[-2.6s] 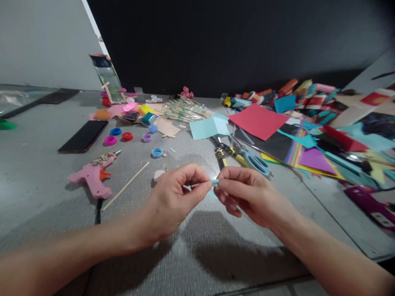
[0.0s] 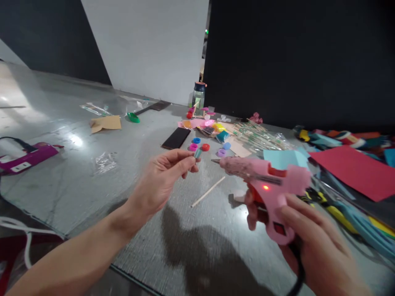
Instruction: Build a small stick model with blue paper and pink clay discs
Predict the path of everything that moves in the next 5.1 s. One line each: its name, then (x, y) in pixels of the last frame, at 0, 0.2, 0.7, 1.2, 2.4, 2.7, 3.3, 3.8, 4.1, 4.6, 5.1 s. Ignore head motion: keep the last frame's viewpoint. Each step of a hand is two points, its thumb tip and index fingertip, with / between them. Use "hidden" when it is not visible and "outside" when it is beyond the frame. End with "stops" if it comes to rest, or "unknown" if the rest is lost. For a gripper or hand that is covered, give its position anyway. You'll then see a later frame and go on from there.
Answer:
pink hot glue gun: (272, 185) (297, 204) (295, 209) (291, 208) (287, 207) (284, 202) (294, 191) (231, 179) (191, 176) (188, 172) (188, 172)
small rolled blue paper tube: (198, 153) (209, 166) (211, 170) (212, 171) (213, 168) (212, 168) (207, 168) (196, 165) (201, 164) (218, 187) (223, 186)
left hand: (197, 159)/(198, 159) (207, 169)/(209, 170) (209, 174)/(213, 179) (210, 174)/(214, 178) (210, 172)/(215, 176) (211, 172)/(215, 177) (211, 173)/(207, 173) (199, 165)/(194, 166) (196, 166)/(192, 169) (209, 191)/(217, 193) (217, 192)/(216, 193)
right hand: (275, 200)/(256, 208) (294, 220)/(270, 228) (290, 229)/(274, 250) (286, 227)/(274, 245) (294, 229)/(274, 239) (288, 221)/(271, 234) (292, 207)/(277, 214) (231, 186)/(235, 183) (201, 184)/(198, 182) (224, 183)/(226, 191) (227, 186)/(227, 185)

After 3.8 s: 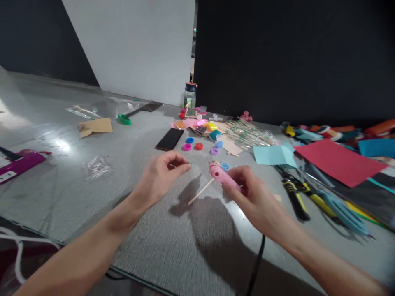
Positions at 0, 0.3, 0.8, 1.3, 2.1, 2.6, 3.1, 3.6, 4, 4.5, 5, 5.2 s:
pink hot glue gun: (223, 177) (186, 176) (183, 173) stops
small rolled blue paper tube: (189, 165) (194, 164) (210, 185) (215, 183) (267, 192) hidden hidden hidden hidden hidden hidden hidden
small blue paper strip: hidden hidden hidden hidden (291, 227) (291, 227) (291, 225) (291, 222) (295, 223) (286, 226) (284, 220) (280, 224)
short wooden stick: hidden hidden hidden (210, 185) (218, 186) (211, 185) (219, 181) (268, 208) (284, 223) (281, 227) (258, 212) (260, 214)
left hand: (192, 165)/(188, 167) (189, 166)/(186, 170) (203, 189)/(209, 190) (210, 189)/(209, 190) (212, 191)/(215, 189) (209, 182)/(208, 181) (215, 184)/(213, 185) (268, 213)/(267, 210) (285, 226)/(282, 226) (283, 232)/(283, 227) (269, 214)/(270, 224) (274, 234)/(270, 229)
right hand: (223, 183)/(228, 180) (196, 183)/(193, 181) (215, 180)/(217, 187) (218, 183)/(218, 182) (270, 191)/(271, 172) (285, 158)/(283, 161) (285, 223)/(289, 229) (291, 226)/(295, 225) (294, 227)/(293, 222) (290, 231)/(284, 211) (284, 223)/(292, 239) (278, 229)/(293, 245)

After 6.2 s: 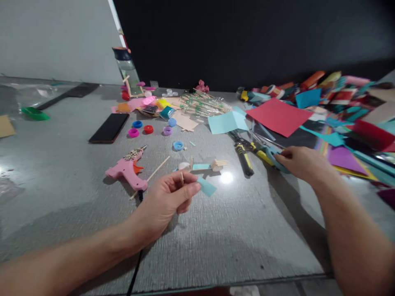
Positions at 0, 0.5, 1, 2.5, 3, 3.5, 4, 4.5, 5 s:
blue-handled scissors: (275, 156) (294, 142) (261, 195) hidden (250, 206) stops
small blue paper strip: (207, 187) (203, 183) (185, 162) (191, 169) (191, 169) (189, 170) stops
short wooden stick: (182, 178) (178, 175) (158, 158) (172, 169) stops
left hand: (204, 184)/(198, 187) (202, 184)/(195, 184) (187, 163)/(178, 164) (195, 176)/(197, 183) (195, 176)/(195, 184) (194, 177)/(192, 186) stops
right hand: (276, 155)/(282, 162) (295, 149)/(298, 147) (250, 209)/(248, 191) unknown

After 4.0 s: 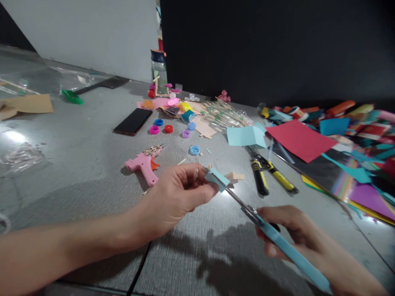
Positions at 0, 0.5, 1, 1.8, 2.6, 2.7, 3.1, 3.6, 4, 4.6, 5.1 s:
blue-handled scissors: (267, 228) (267, 228) (268, 229) (239, 217) (236, 205) stops
small blue paper strip: (217, 179) (217, 180) (217, 180) (224, 197) (229, 214) (231, 215) (232, 215) (234, 213) (237, 220) (242, 223) (241, 217)
short wooden stick: (196, 173) (196, 174) (196, 174) (205, 189) hidden hidden hidden hidden hidden (226, 216) (230, 217)
left hand: (218, 186)/(218, 193) (219, 189)/(218, 195) (220, 187)/(215, 195) (222, 192)/(211, 209) (224, 210)/(223, 215) (226, 212)/(225, 220) (232, 206)/(226, 220) (238, 209)/(222, 217) (238, 213)/(226, 222) (237, 222)/(244, 223) (226, 227)/(246, 236)
right hand: (261, 243)/(266, 242) (258, 246)/(269, 245) (258, 242)/(271, 247) (246, 225)/(250, 225) (237, 215)/(239, 224) (237, 215)/(238, 223) (237, 215)/(240, 224) (239, 216)/(234, 210) (239, 222)/(239, 224) (245, 225)/(248, 229) (244, 228)/(250, 230)

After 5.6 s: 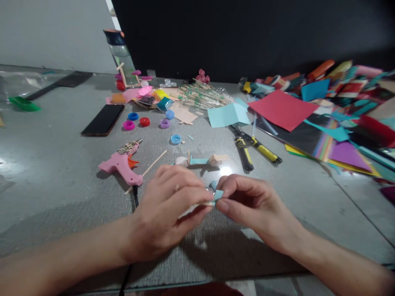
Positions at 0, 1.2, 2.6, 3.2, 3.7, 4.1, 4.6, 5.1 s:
small blue paper strip: (217, 196) (214, 201) (214, 205) (217, 200) (213, 197) (215, 200) (215, 202) (216, 204)
short wooden stick: (209, 203) (195, 198) (198, 201) (201, 201) (194, 194) (197, 197) (201, 197) (203, 200)
left hand: (204, 206)/(214, 202) (211, 199)/(207, 211) (211, 206)/(211, 210) (211, 204)/(215, 207) (210, 197)/(211, 198) (212, 201)/(214, 206) (216, 202)/(213, 204) (218, 206)/(214, 207)
right hand: (215, 202)/(226, 208) (215, 209)/(216, 210) (216, 210)/(217, 209) (218, 201)/(222, 207) (213, 203)/(218, 203) (214, 204)/(221, 210) (216, 208)/(223, 206) (216, 213)/(226, 211)

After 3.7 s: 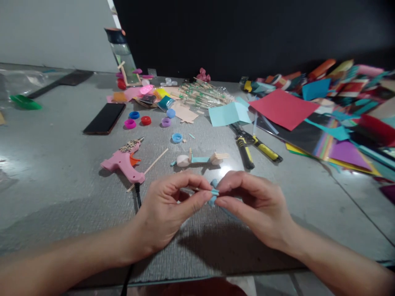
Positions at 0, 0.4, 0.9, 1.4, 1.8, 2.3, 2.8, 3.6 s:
small blue paper strip: (215, 193) (217, 196) (217, 198) (218, 201) (212, 192) (209, 190) (216, 198) (212, 194)
short wooden stick: (196, 191) (199, 194) (203, 194) (205, 196) (198, 188) (195, 187) (202, 193) (198, 191)
left hand: (213, 194)/(213, 195) (214, 198)/(216, 202) (218, 199)/(215, 201) (220, 202)/(216, 204) (209, 194)/(208, 195) (208, 190)/(208, 190) (214, 197)/(215, 200) (211, 194)/(210, 197)
right hand: (215, 200)/(220, 199) (216, 201)/(223, 206) (218, 204)/(225, 202) (218, 209)/(228, 208) (247, 155)/(246, 158) (218, 193)/(218, 194) (212, 202)/(222, 206) (216, 196)/(218, 201)

